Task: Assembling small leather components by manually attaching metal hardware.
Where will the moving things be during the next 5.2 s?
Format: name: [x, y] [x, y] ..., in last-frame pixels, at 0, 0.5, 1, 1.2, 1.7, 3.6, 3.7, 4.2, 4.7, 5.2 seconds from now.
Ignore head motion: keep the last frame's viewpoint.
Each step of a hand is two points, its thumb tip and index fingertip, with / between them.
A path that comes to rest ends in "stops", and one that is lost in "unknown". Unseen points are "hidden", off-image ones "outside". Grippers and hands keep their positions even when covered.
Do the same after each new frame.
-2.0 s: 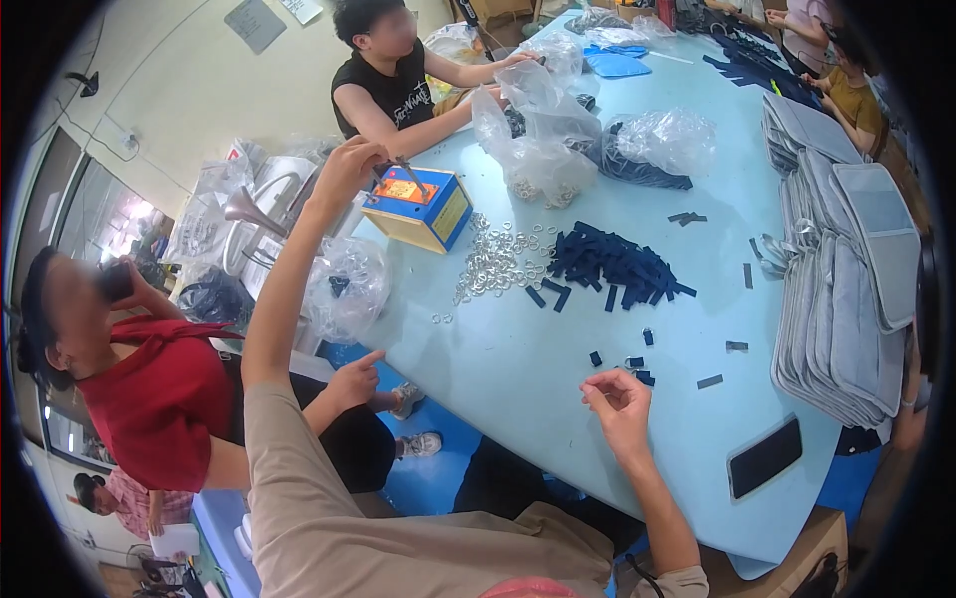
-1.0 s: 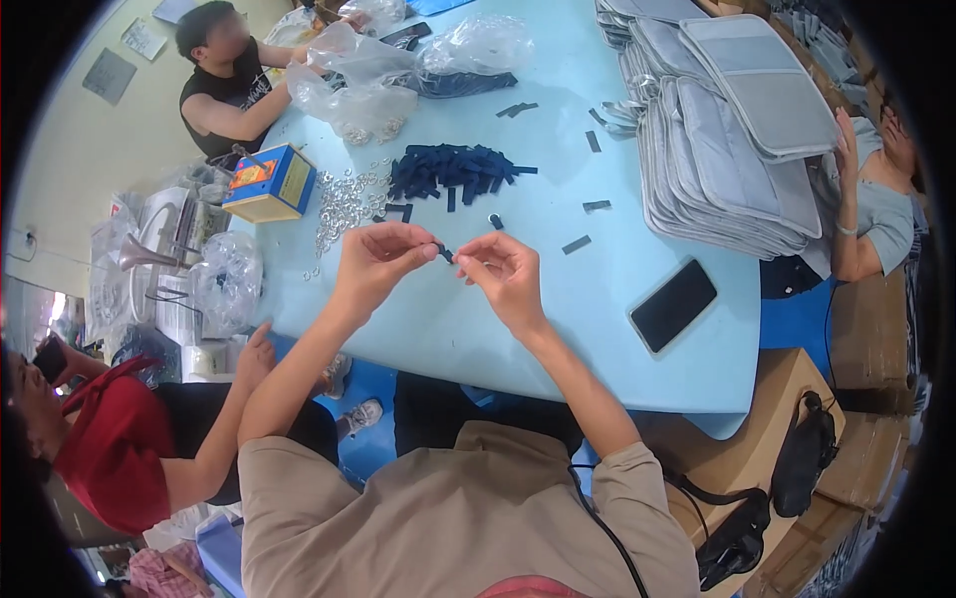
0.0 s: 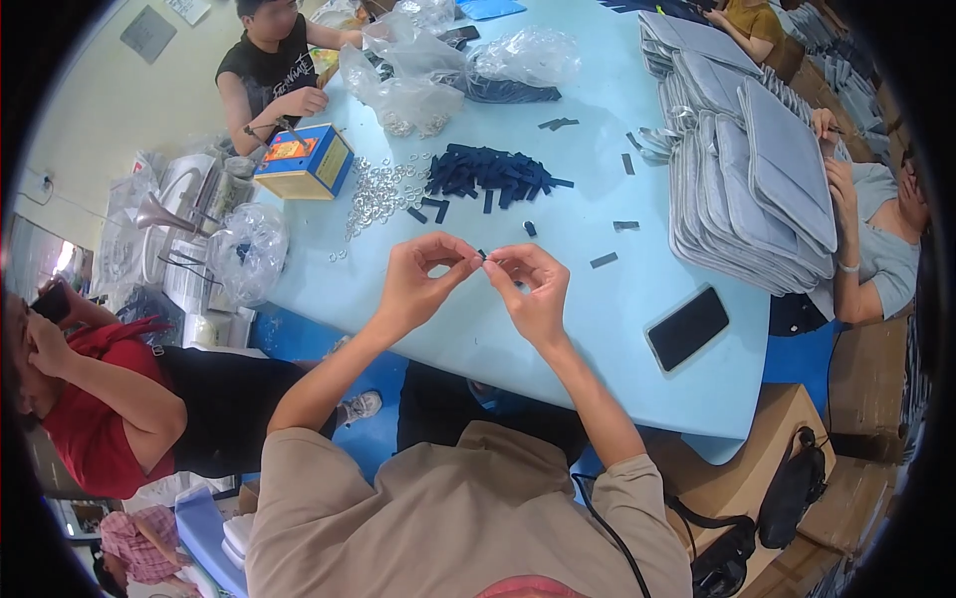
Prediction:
left hand: [473, 263]/[473, 257] [466, 269]/[463, 247] [454, 254]/[450, 241] [400, 226]/[396, 215] [391, 220]/[396, 218] [451, 286]/[461, 280] [449, 288]/[462, 283] [450, 291]/[455, 291] [443, 289]/[443, 285] [438, 283]/[438, 276]
right hand: [489, 264]/[493, 257] [485, 265]/[490, 252] [496, 264]/[499, 257] [497, 272]/[499, 262] [455, 236]/[458, 223] [461, 286]/[463, 281] [460, 290]/[463, 286] [457, 288]/[461, 283] [452, 285]/[449, 279] [448, 283]/[444, 277]

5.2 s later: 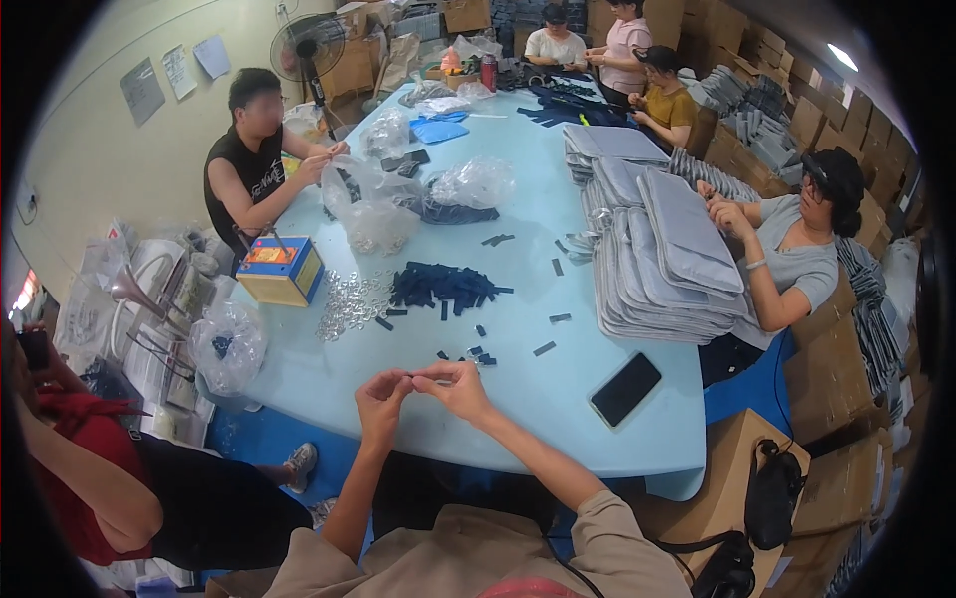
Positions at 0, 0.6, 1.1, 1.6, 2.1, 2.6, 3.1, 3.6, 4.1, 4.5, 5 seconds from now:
navy strap with metal ring: [409, 375] [419, 372] [420, 378] [416, 383] hidden hidden hidden hidden hidden [320, 277] [418, 373]
left hand: [406, 381]/[406, 374] [413, 377]/[413, 368] [415, 382]/[414, 375] [410, 384]/[411, 379] [276, 263]/[280, 256] [255, 232]/[256, 224] [255, 235]/[261, 224] [257, 236]/[262, 221] [256, 230]/[261, 214] [315, 281]/[307, 255] [413, 373]/[404, 349]
right hand: [416, 380]/[411, 375] [424, 377]/[420, 369] [424, 381]/[423, 375] [422, 386]/[421, 380] [422, 388]/[422, 385] [420, 392]/[421, 390] [420, 395]/[421, 393] [420, 396]/[421, 394] [418, 394]/[419, 392] [422, 393]/[423, 391] [429, 374]/[431, 363]

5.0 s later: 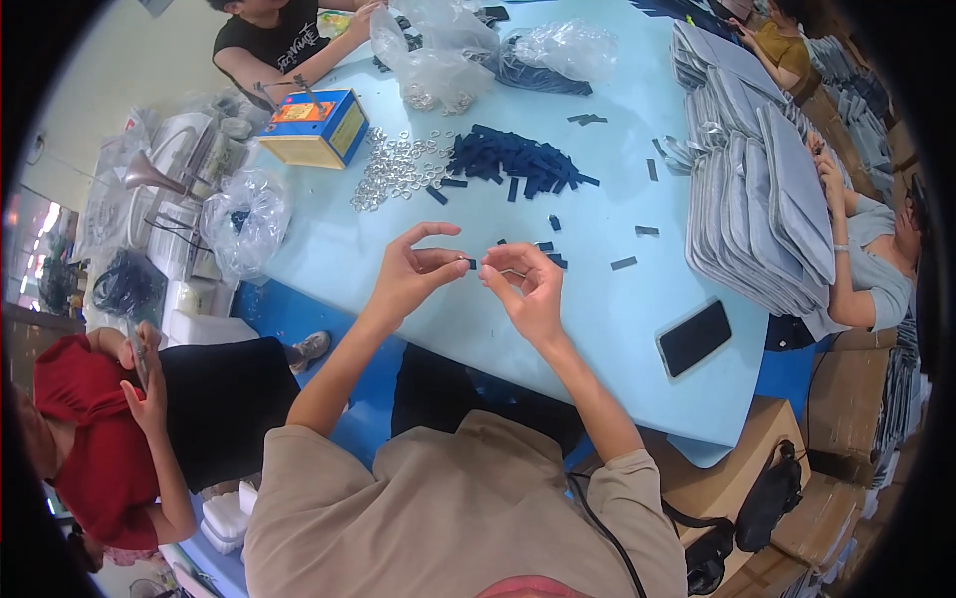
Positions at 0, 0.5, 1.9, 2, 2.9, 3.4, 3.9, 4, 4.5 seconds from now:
navy strap with metal ring: hidden hidden hidden hidden [456, 227] [466, 241] [475, 245] [477, 247] [475, 298]
left hand: [465, 265]/[457, 231] [465, 271]/[457, 239] [395, 196]/[394, 188] [395, 197]/[394, 189] [442, 216]/[431, 208] [455, 237]/[441, 227] [466, 240]/[447, 232] [472, 242]/[453, 234] [479, 264]/[466, 256]
right hand: [485, 269]/[490, 255] [477, 275]/[481, 263] [499, 259]/[502, 247] [497, 258]/[501, 245] [469, 232]/[473, 228] [478, 246]/[478, 241] [477, 249]/[478, 241] [478, 248]/[479, 238] [486, 274]/[482, 270]

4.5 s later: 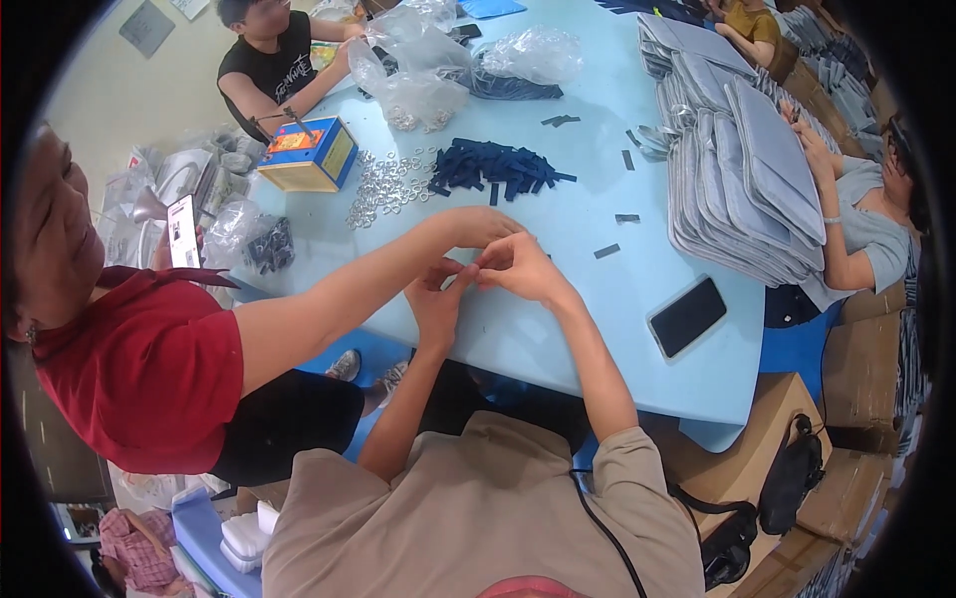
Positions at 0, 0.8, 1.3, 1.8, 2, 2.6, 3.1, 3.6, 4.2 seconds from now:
navy strap with metal ring: [470, 299] [473, 376] [470, 389] [470, 415] [467, 410] [457, 400] [460, 391] [497, 353] [479, 327]
left hand: [471, 268]/[457, 261] [460, 371]/[454, 360] [457, 390]/[445, 382] [461, 411]/[454, 403] [459, 409]/[462, 399] [455, 402]/[449, 398] [459, 392]/[444, 388] [492, 359]/[480, 349] [467, 338]/[465, 330]
right hand: [477, 276]/[474, 273] [480, 372]/[473, 368] [479, 387]/[476, 379] [476, 412]/[478, 405] [470, 411]/[475, 404] [465, 400]/[459, 385] [465, 401]/[465, 389] [505, 361]/[514, 350] [485, 336]/[489, 321]

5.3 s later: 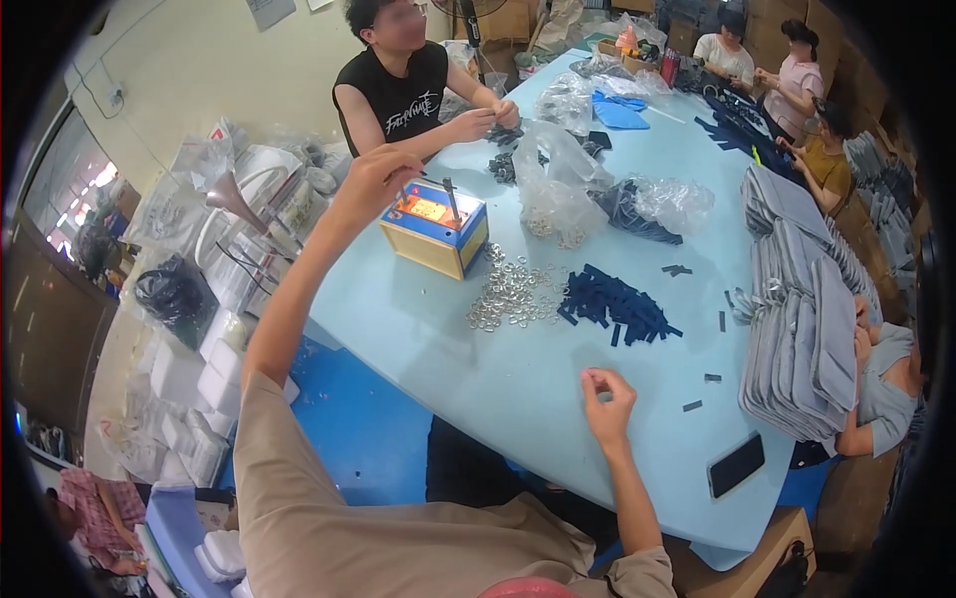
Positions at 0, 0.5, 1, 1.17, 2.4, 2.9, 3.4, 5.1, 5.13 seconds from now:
navy strap with metal ring: hidden hidden hidden hidden [516, 343] [562, 436] [565, 457] [605, 427] [605, 427]
left hand: [412, 172]/[416, 164] [417, 175]/[422, 168] [415, 181]/[426, 170] [418, 178]/[427, 169] [509, 341]/[501, 320] [554, 434]/[548, 416] [558, 458]/[554, 443] [457, 309]/[466, 303] [461, 312]/[471, 305]
right hand: [586, 374]/[588, 374] [588, 373]/[588, 373] [587, 374]/[587, 375] [585, 373]/[586, 374] [570, 387]/[570, 385] [563, 445]/[567, 433] [570, 459]/[575, 450] [621, 332]/[622, 327] [620, 334]/[621, 329]

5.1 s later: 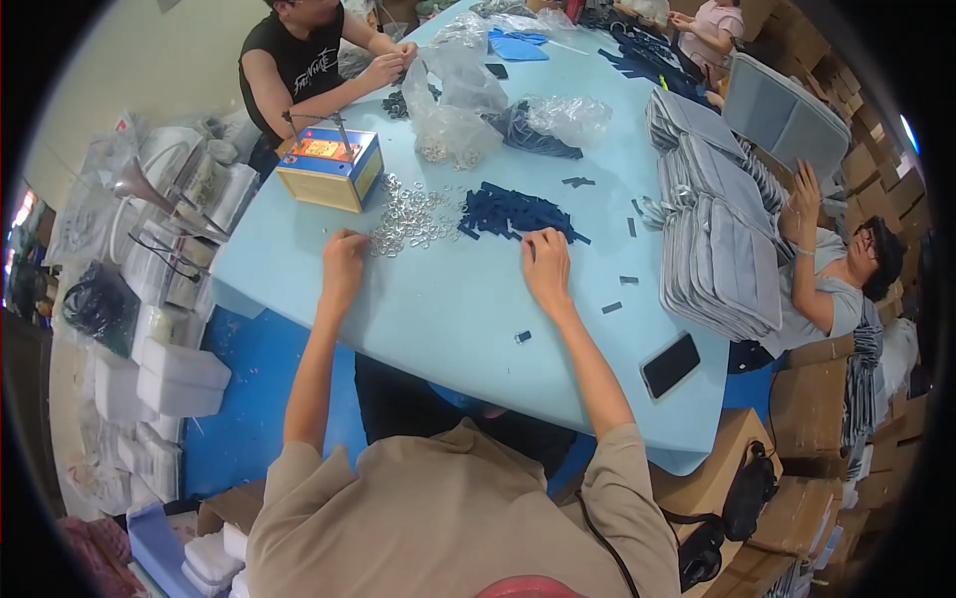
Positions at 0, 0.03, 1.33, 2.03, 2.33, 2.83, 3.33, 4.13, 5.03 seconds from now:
left hand: [361, 244]/[369, 236] [365, 246]/[374, 238] [480, 331]/[482, 323] [480, 352]/[484, 342] [488, 355]/[488, 343] [484, 360]/[481, 349] [482, 362]/[485, 350] [310, 118]/[315, 106] [317, 119]/[321, 111]
right hand: [528, 244]/[528, 240] [527, 246]/[528, 242] [504, 339]/[493, 332] [489, 349]/[486, 344] [495, 351]/[492, 345] [496, 369]/[497, 354] [497, 363]/[498, 355] [526, 330]/[527, 332] unknown

